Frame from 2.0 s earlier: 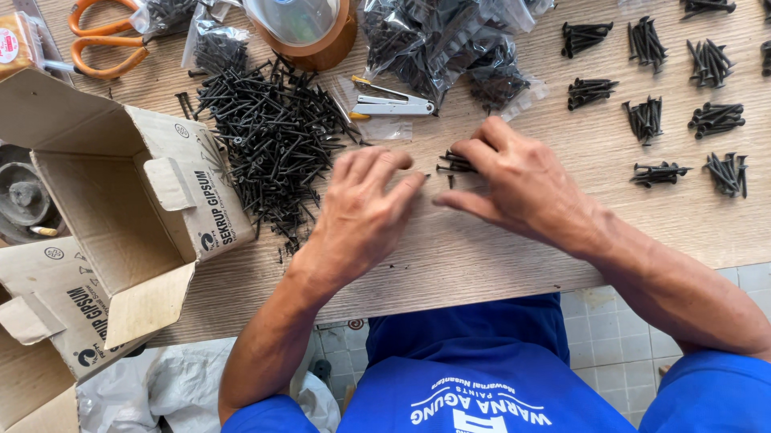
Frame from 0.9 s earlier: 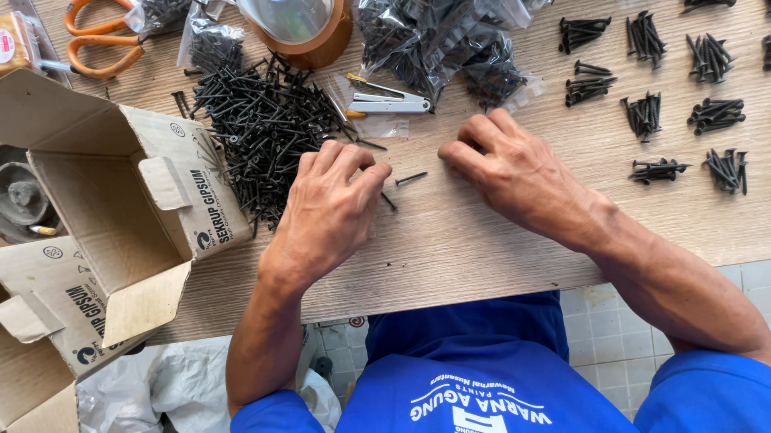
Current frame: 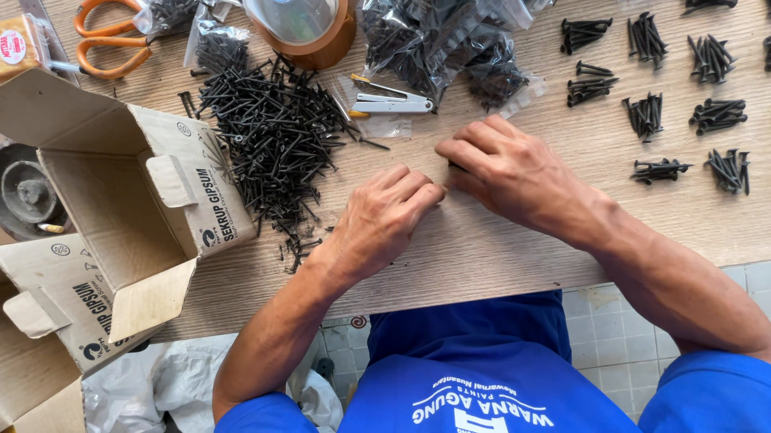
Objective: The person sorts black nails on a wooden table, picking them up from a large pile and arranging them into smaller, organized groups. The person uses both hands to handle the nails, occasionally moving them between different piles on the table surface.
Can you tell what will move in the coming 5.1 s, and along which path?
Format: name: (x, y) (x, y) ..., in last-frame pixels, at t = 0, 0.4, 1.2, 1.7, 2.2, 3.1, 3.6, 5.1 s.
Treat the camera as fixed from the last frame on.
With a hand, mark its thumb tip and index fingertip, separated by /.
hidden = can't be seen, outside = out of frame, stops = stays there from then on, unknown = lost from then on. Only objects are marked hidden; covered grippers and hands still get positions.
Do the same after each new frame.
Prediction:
bunch of black nails: hidden (431, 174) (438, 200) hidden hidden hidden hidden hidden
left hand: (424, 198)/(435, 198) (427, 202)/(434, 189) (430, 210)/(445, 202) (443, 214)/(455, 204) (446, 217)/(454, 208) (455, 227)/(458, 226) stops
right hand: (449, 173)/(444, 153) (437, 178)/(438, 176) (444, 113)/(439, 107) (456, 117)/(439, 117) (453, 131)/(430, 131) (356, 142)/(370, 136) (352, 137)/(369, 118) (401, 153)/(413, 147)

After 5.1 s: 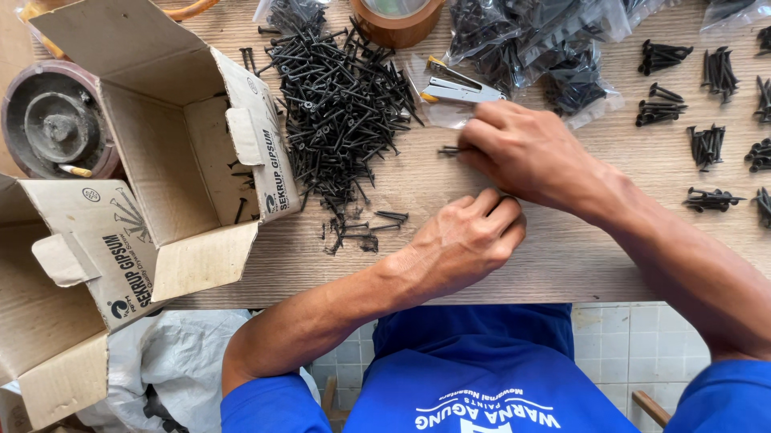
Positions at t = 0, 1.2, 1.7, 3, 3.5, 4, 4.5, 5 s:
bunch of black nails: hidden (489, 191) (486, 193) (485, 195) (588, 194) (644, 166) (650, 163) (650, 163)
left hand: (509, 226)/(511, 227) (476, 208)/(491, 177) (459, 215)/(496, 153) (471, 213)/(486, 186) (514, 239)/(532, 193) (519, 231)/(531, 189) (517, 225)/(529, 186) (519, 207)/(523, 170)
right hand: (461, 150)/(476, 145) (499, 193)/(497, 189) (490, 214)/(485, 185) (492, 198)/(493, 184) (580, 201)/(593, 180) (636, 178)/(648, 147) (670, 157)/(681, 133) (648, 123)/(657, 96)

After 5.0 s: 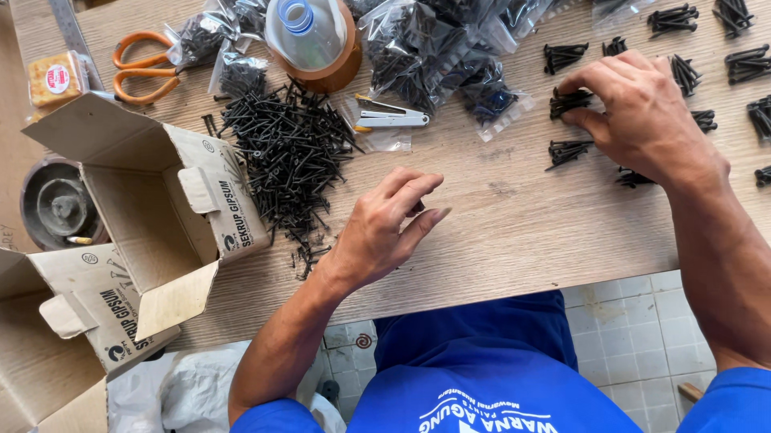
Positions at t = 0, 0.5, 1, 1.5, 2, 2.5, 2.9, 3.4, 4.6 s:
bunch of black nails: hidden hidden (341, 244) (324, 247) (374, 220) (354, 250) (354, 255) (330, 263) (346, 258)
left hand: (444, 212)/(440, 178) (442, 209)/(436, 176) (335, 156)/(329, 140) (295, 153)/(290, 138) (317, 264)/(313, 241) (379, 242)/(380, 243) (391, 258)/(386, 233) (385, 255)/(391, 243) (385, 257)/(400, 251)
right hand: (567, 116)/(566, 91) (570, 118)/(566, 84) (421, 230)/(409, 219) (352, 253)/(353, 231) (406, 219)/(413, 212) (394, 254)/(391, 255) (408, 264)/(406, 247) (344, 161)/(334, 155) (380, 217)/(371, 203)

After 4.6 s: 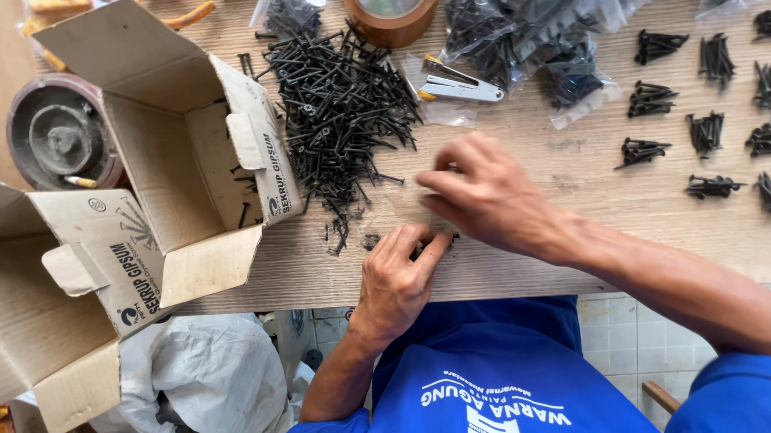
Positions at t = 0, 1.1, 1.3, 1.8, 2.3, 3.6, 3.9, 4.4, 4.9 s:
bunch of black nails: (434, 244) (433, 246) (434, 245) (433, 246) (444, 239) (635, 208) (643, 209) stops
left hand: (435, 242)/(450, 236) (432, 246)/(449, 238) (432, 245)/(448, 237) (434, 246)/(450, 238) (446, 255)/(439, 232) (606, 262)/(604, 249) (604, 262)/(603, 250) (556, 261)/(564, 255) (386, 178)/(374, 171)
right hand: (426, 197)/(422, 180) (479, 158)/(478, 153) (464, 154)/(463, 150) (471, 190)/(466, 185) (449, 247)/(445, 230) (654, 219)/(634, 199) (662, 226)/(641, 201) (550, 266)/(542, 260) (395, 137)/(392, 119)

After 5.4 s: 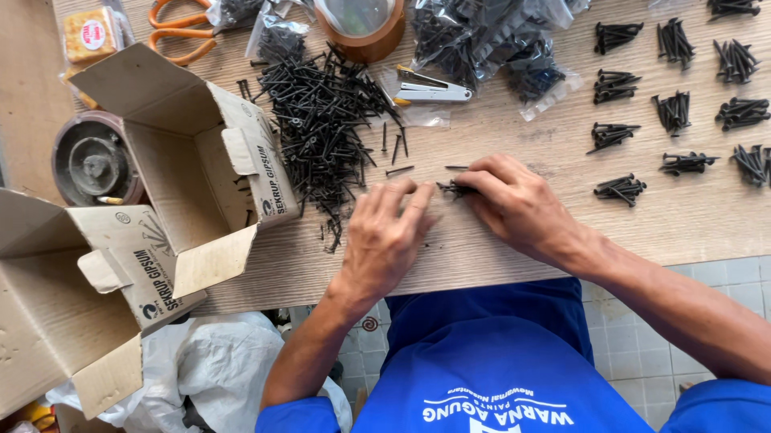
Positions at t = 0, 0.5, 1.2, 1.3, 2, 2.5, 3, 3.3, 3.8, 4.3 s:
bunch of black nails: (457, 188) (473, 184) (473, 187) (473, 188) (471, 189) (449, 224) (446, 241) (441, 244) (436, 253) (450, 246)
left hand: (436, 212)/(432, 185) (447, 198)/(447, 190) (437, 215)/(450, 193) (451, 219)/(452, 192) (446, 224)/(446, 224) (446, 228)/(450, 206) (443, 245)/(454, 224) (427, 252)/(431, 248) (432, 265)/(428, 236) (440, 250)/(449, 241)
right hand: (469, 194)/(459, 180) (500, 178)/(493, 160) (496, 205)/(498, 197) (490, 204)/(498, 197) (502, 184)/(505, 180) (494, 196)/(485, 190) (471, 213)/(463, 212) (461, 213)/(454, 213) (446, 252)/(436, 241) (505, 241)/(488, 231)

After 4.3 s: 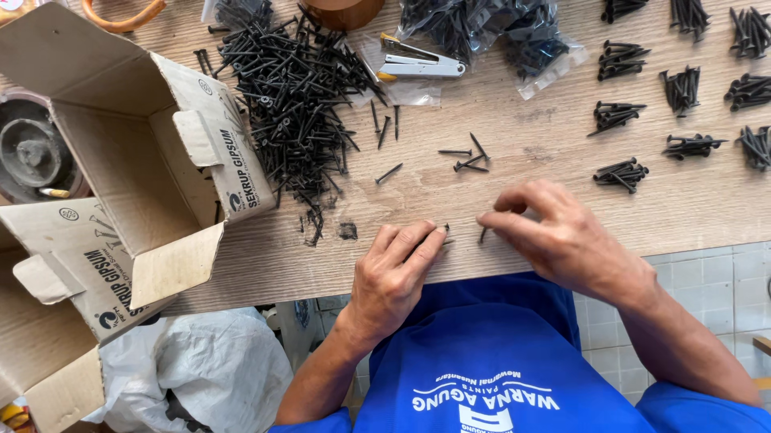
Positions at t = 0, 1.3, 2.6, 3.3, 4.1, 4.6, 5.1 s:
bunch of black nails: (443, 237) (442, 243) (441, 236) (439, 239) (478, 235) (544, 130) (555, 115)
left hand: (432, 241)/(443, 232) (438, 248)/(447, 235) (443, 249)/(445, 218) (438, 245)/(439, 213) (466, 244)/(478, 231) (480, 241)/(482, 211) (480, 245)/(483, 214)
right hand: (501, 230)/(484, 219) (471, 142)/(485, 142) (443, 218)/(445, 209) (449, 241)/(437, 220) (489, 238)/(480, 235) (539, 142)/(546, 141) (534, 121)/(559, 109)

